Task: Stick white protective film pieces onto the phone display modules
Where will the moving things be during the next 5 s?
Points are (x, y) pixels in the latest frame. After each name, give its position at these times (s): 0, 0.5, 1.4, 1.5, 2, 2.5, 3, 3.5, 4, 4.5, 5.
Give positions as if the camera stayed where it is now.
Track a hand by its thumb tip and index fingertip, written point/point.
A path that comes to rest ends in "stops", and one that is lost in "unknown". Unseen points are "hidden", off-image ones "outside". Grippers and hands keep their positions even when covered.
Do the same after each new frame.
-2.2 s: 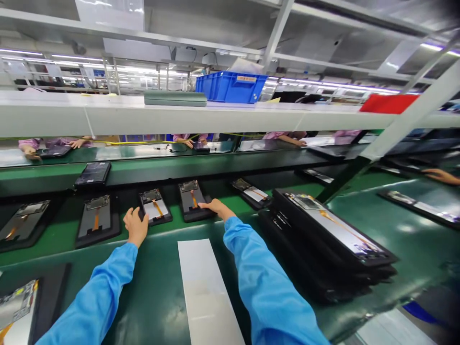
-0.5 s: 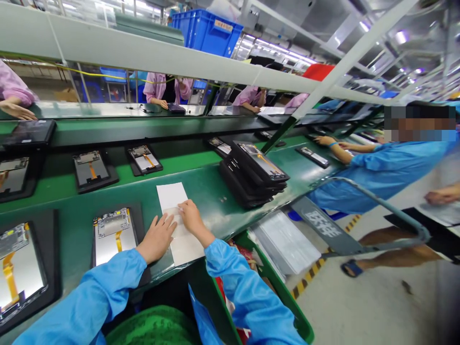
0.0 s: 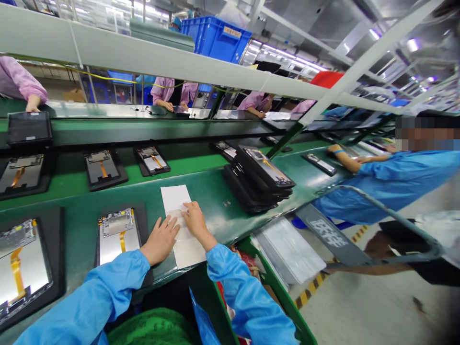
small translucent film piece: (176, 214) (176, 214) (176, 214) (176, 214) (177, 214) (170, 216) (110, 227) (108, 231) (109, 229) (111, 224) (114, 224)
left hand: (174, 239)/(180, 226) (175, 239)/(180, 226) (175, 239)/(180, 226) (175, 239)/(180, 226) (175, 239)/(180, 226) (174, 244)/(179, 231) (96, 266)/(109, 248) (98, 256)/(111, 237) (105, 252)/(113, 235) (110, 241)/(114, 227) (107, 245)/(114, 232)
right hand: (185, 213)/(181, 208) (183, 213)/(180, 212) (183, 212)/(180, 212) (184, 213)/(180, 213) (185, 210)/(183, 209) (174, 204)/(172, 208) (117, 227)/(115, 231) (117, 227)/(114, 230) (118, 226)/(114, 229) (123, 220)/(119, 221) (123, 224)/(119, 226)

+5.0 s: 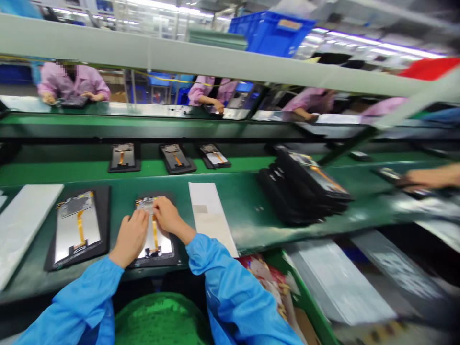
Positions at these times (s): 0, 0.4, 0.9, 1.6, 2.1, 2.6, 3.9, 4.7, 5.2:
small translucent film piece: (147, 208) (149, 214) (144, 217) hidden hidden hidden hidden hidden hidden
flat white battery with black edge: hidden hidden outside outside outside (138, 236) (212, 241) (215, 248) (214, 246)
left hand: (142, 224)/(147, 215) (145, 226)/(147, 223) (139, 227)/(142, 217) outside unknown
right hand: (155, 209)/(152, 211) (151, 221)/(150, 221) (149, 222)/(143, 220) (79, 230)/(79, 228) unknown

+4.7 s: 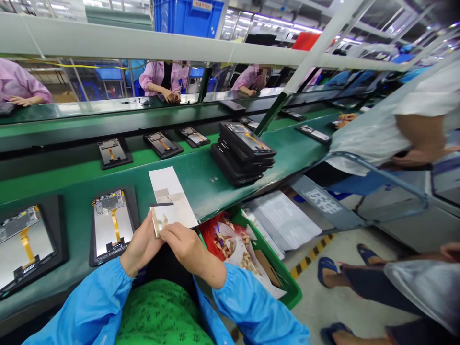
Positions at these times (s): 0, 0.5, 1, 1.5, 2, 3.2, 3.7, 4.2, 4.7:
flat white battery with black edge: (165, 218) (165, 218) (173, 223) (175, 228) (97, 246) (111, 222) stops
left hand: (155, 209)/(171, 205) (155, 210)/(172, 206) (167, 224)/(175, 214) (174, 231)/(179, 214) (91, 253)/(93, 243) (107, 226)/(101, 217) (103, 231)/(104, 217) stops
right hand: (164, 238)/(157, 238) (162, 240)/(163, 244) (176, 227)/(175, 230) (207, 230)/(208, 219) (122, 229)/(116, 226) (125, 229)/(121, 217) (129, 231)/(121, 223) stops

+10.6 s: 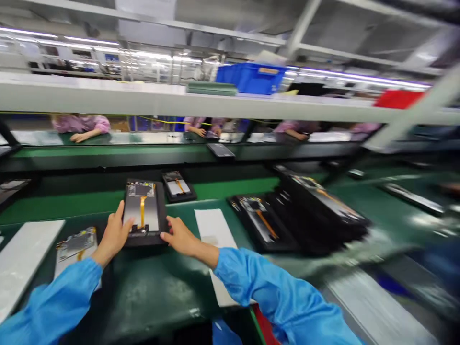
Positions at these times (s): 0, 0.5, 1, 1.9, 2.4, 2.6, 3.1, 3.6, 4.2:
display module on black foam pad: (142, 211) (164, 267) (159, 262) stops
small translucent film piece: hidden (211, 250) (211, 250) (211, 250) (215, 245) (211, 248) (226, 250) (166, 255) (147, 244)
left hand: (133, 216)/(123, 204) (147, 275)/(138, 258) (146, 280)/(141, 259) (213, 274)/(217, 258) (213, 274)/(218, 258) (210, 272)/(215, 259) (213, 274)/(217, 262) (147, 293)/(157, 277) (142, 265)/(152, 251)
right hand: (161, 235)/(163, 222) (183, 293)/(182, 269) (172, 274)/(170, 255) (217, 243)/(214, 240) (219, 246)/(214, 239) (216, 247)/(213, 243) (227, 238)/(224, 240) (167, 247)/(166, 250) (157, 240)/(155, 243)

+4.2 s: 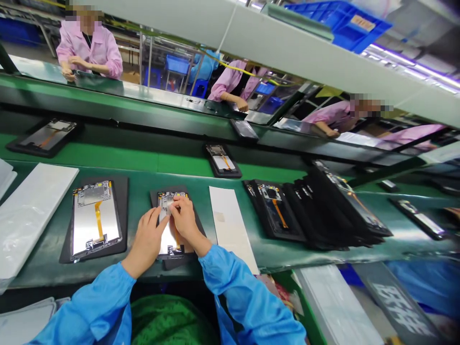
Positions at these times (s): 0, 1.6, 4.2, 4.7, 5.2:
left hand: (158, 228)/(168, 216) (166, 224)/(170, 215) outside outside outside

